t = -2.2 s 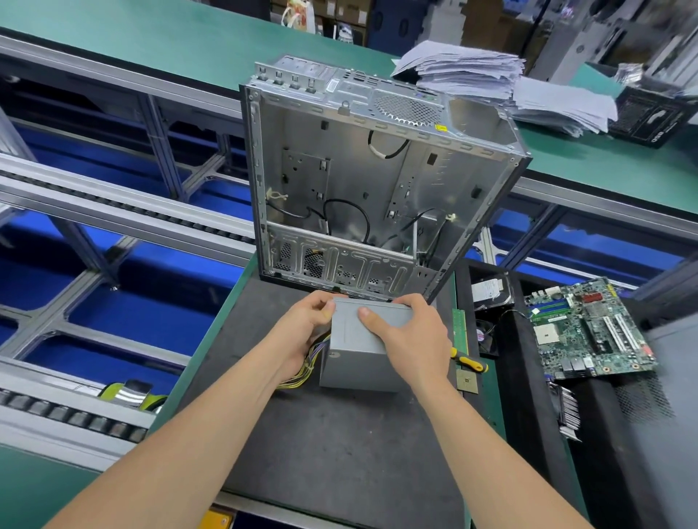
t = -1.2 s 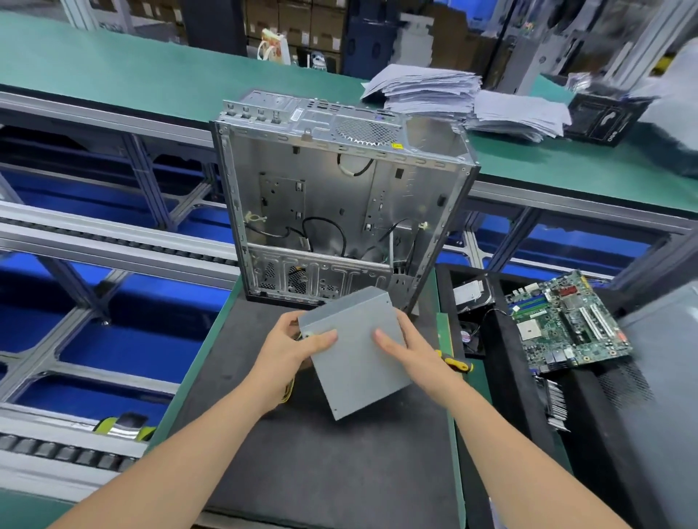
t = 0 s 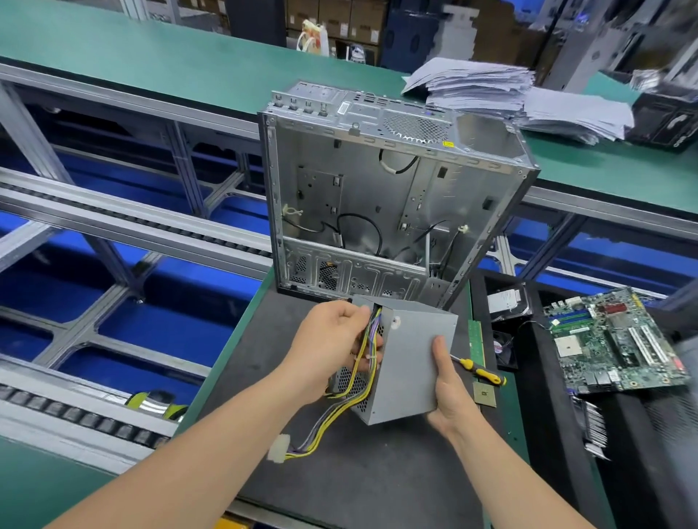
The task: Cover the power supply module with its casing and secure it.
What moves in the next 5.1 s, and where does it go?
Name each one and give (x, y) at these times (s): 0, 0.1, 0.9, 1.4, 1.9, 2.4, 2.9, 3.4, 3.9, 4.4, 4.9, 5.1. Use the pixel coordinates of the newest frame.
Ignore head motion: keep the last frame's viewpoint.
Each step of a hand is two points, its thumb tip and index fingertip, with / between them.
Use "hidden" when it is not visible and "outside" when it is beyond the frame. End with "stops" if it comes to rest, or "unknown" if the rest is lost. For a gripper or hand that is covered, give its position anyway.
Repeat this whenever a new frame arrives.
gray metal power supply with yellow cables: (401, 360) (402, 359) (394, 379) (401, 394) (399, 396) (393, 384) stops
yellow and black screwdriver: (476, 369) (476, 369) (476, 369) (476, 369) (476, 369) (476, 369) (476, 369) (476, 369) (573, 369) (581, 371) (633, 386) (673, 395)
left hand: (367, 310)/(372, 328) (370, 316)/(373, 326) (351, 332)/(335, 353) (339, 390)/(336, 407) (372, 344)/(379, 339) (366, 339)/(363, 334) (480, 372)/(501, 374) (469, 392)/(493, 384) (464, 378)/(483, 368) (472, 379)/(485, 370) (495, 379)/(501, 370) (514, 360)/(514, 352)
right hand: (427, 338)/(397, 341) (429, 339)/(398, 342) (412, 343)/(403, 345) (398, 349)/(423, 374) (439, 368)/(456, 379) (436, 360)/(437, 364) (576, 441)/(561, 427) (548, 405)/(528, 391) (490, 380)/(494, 379) (503, 370)/(490, 368) (511, 368)/(513, 360) (508, 355)/(509, 346)

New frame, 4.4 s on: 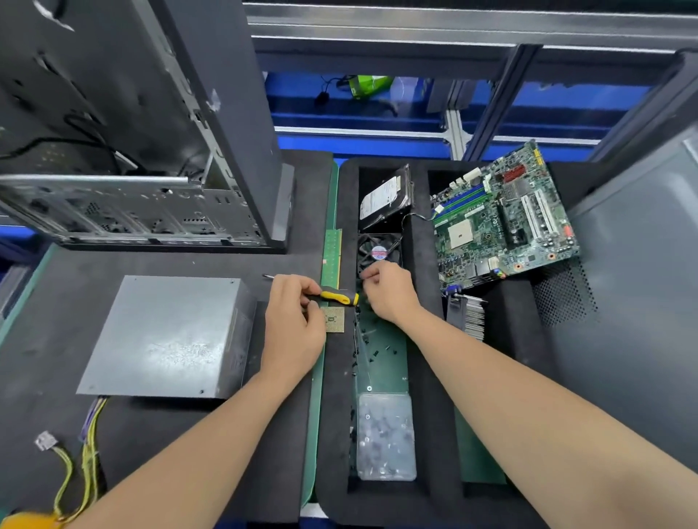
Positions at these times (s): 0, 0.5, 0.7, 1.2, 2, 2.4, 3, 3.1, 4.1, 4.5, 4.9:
yellow and black screwdriver: (326, 294) (320, 333) (300, 363) (279, 365) hidden hidden hidden hidden hidden hidden hidden
small screw: hidden hidden hidden hidden hidden (115, 265) (102, 272) (101, 268) (104, 270) (119, 273) (127, 277)
left hand: (309, 306)/(319, 293) (328, 302)/(329, 291) (327, 277)/(327, 268) (265, 273)/(263, 273) (140, 270)/(138, 264) (119, 283)/(83, 273) (110, 281)/(64, 278) (109, 278)/(62, 276) (111, 277)/(60, 282) (126, 281)/(90, 277) (119, 283)/(106, 266)
right hand: (376, 280)/(366, 279) (353, 282)/(358, 272) (329, 271)/(337, 258) (278, 275)/(279, 260) (283, 272)/(286, 270) (162, 258)/(160, 246) (121, 252)/(116, 245) (115, 247)/(111, 240) (114, 246)/(104, 237) (83, 236)/(72, 229) (72, 242)/(45, 242)

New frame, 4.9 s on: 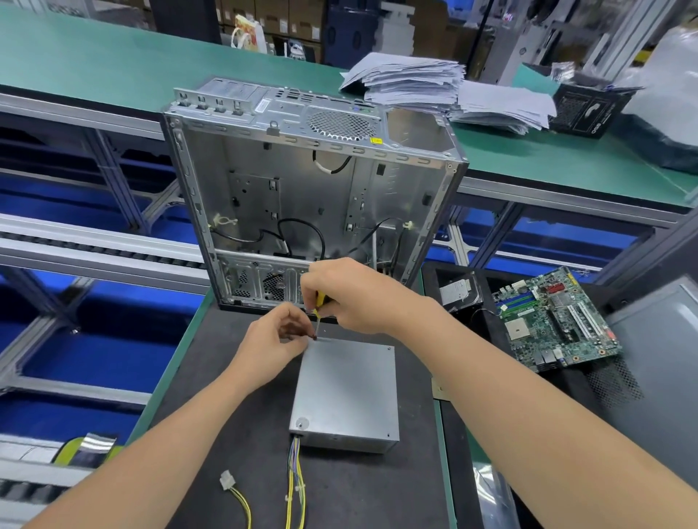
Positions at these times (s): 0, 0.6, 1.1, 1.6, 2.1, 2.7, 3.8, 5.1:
yellow and black screwdriver: (320, 302) (312, 308) (319, 313) (316, 311) (318, 305) (314, 310) (315, 314) (313, 315)
left hand: (303, 342)/(306, 328) (320, 343)/(314, 333) stops
right hand: (325, 309)/(314, 308) (315, 298)/(305, 300) (302, 297)/(317, 295) (312, 287)/(323, 287) (328, 308)/(314, 307) (328, 307)/(310, 307) (303, 282)/(329, 287) (311, 303)/(312, 301)

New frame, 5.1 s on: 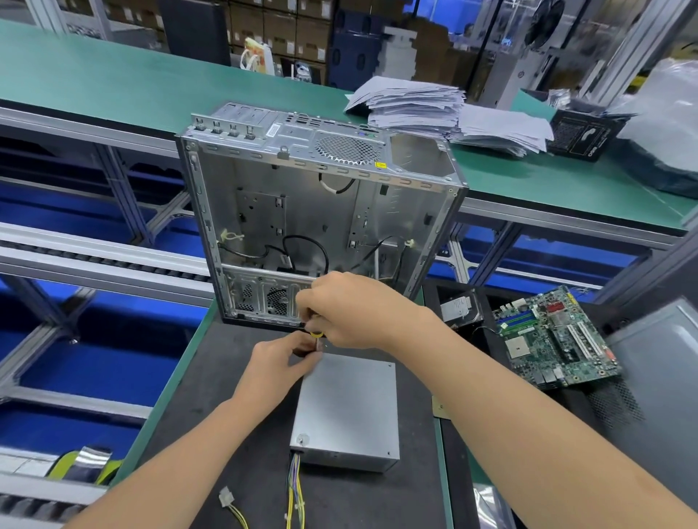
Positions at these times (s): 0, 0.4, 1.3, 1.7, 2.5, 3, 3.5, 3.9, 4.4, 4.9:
yellow and black screwdriver: (316, 332) (324, 324) (321, 329) (347, 336) (518, 377) (514, 380) (514, 380) (510, 376) (444, 352) (412, 358)
small screw: hidden hidden hidden hidden hidden hidden hidden hidden (395, 333) (366, 345)
left hand: (317, 358)/(317, 352) (317, 357)/(317, 347) (318, 357)/(317, 348) (319, 359)/(324, 351) (462, 387)/(478, 390) (457, 383)/(461, 382) (453, 378)/(457, 380) (482, 352)/(480, 350) (389, 343)/(395, 330) (361, 354)/(363, 348)
right hand: (315, 319)/(316, 317) (288, 302)/(343, 306) (311, 312)/(315, 312) (334, 315)/(357, 320) (514, 385)/(511, 385) (508, 383)/(508, 387) (507, 382)/(509, 386) (505, 377)/(502, 378) (441, 359)/(445, 351) (408, 365)/(414, 357)

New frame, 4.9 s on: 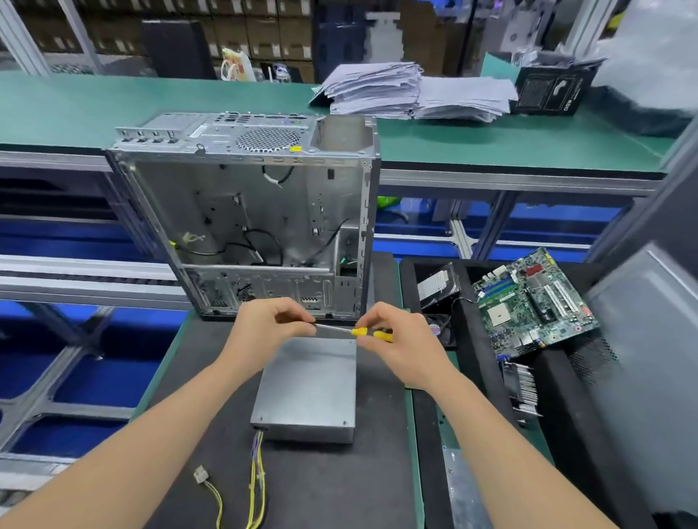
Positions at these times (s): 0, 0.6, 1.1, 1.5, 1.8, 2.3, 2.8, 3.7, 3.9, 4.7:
yellow and black screwdriver: (360, 332) (373, 292) (365, 299) (358, 299) (353, 297) (345, 304) (352, 309) (350, 306) (345, 310) (347, 303)
small screw: (315, 324) (347, 323) (351, 340) stops
left hand: (313, 333)/(311, 326) (338, 327)/(345, 322) (319, 332)/(351, 339) (318, 332)/(349, 340) (333, 336)/(351, 338) (351, 339)/(347, 342) stops
right hand: (357, 338)/(361, 330) (366, 288)/(379, 279) (355, 304)/(362, 291) (354, 310)/(351, 299) (342, 307)/(351, 296) (349, 301)/(339, 299) (337, 270)/(365, 280) (317, 281)/(365, 282) (358, 302)/(346, 306) (358, 298)/(346, 300)

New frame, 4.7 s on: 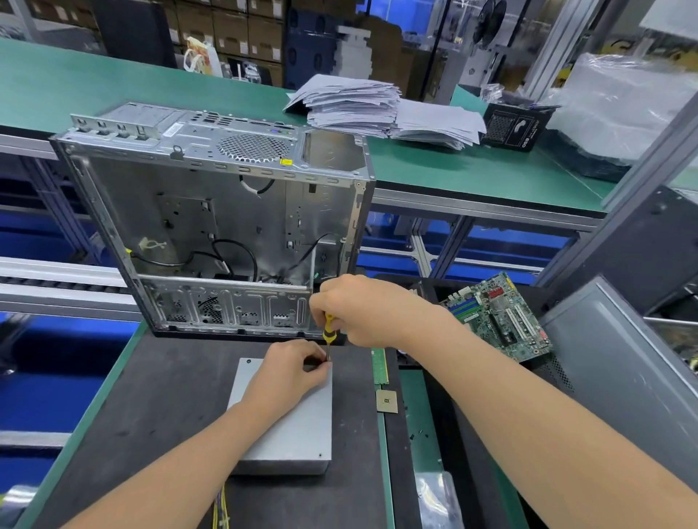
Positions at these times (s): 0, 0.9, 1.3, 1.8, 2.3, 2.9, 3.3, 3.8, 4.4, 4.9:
yellow and black screwdriver: (329, 327) (329, 332) (329, 340) (335, 340) (340, 340) (334, 329) (330, 331) (336, 333) (466, 340) (492, 372)
left hand: (325, 366)/(324, 366) (321, 367)/(326, 361) (313, 369)/(330, 348) (326, 368)/(331, 351) (306, 362)/(324, 354) (327, 362)/(326, 359) (326, 363)/(323, 363) (329, 361)/(320, 362) (413, 393)/(420, 391) (407, 398)/(412, 399)
right hand: (342, 322)/(328, 324) (328, 328)/(323, 329) (323, 312)/(342, 314) (329, 328)/(334, 329) (326, 316)/(349, 316) (321, 340)/(321, 323) (316, 334)/(320, 322) (334, 316)/(330, 313) (468, 341)/(456, 337) (491, 374)/(481, 368)

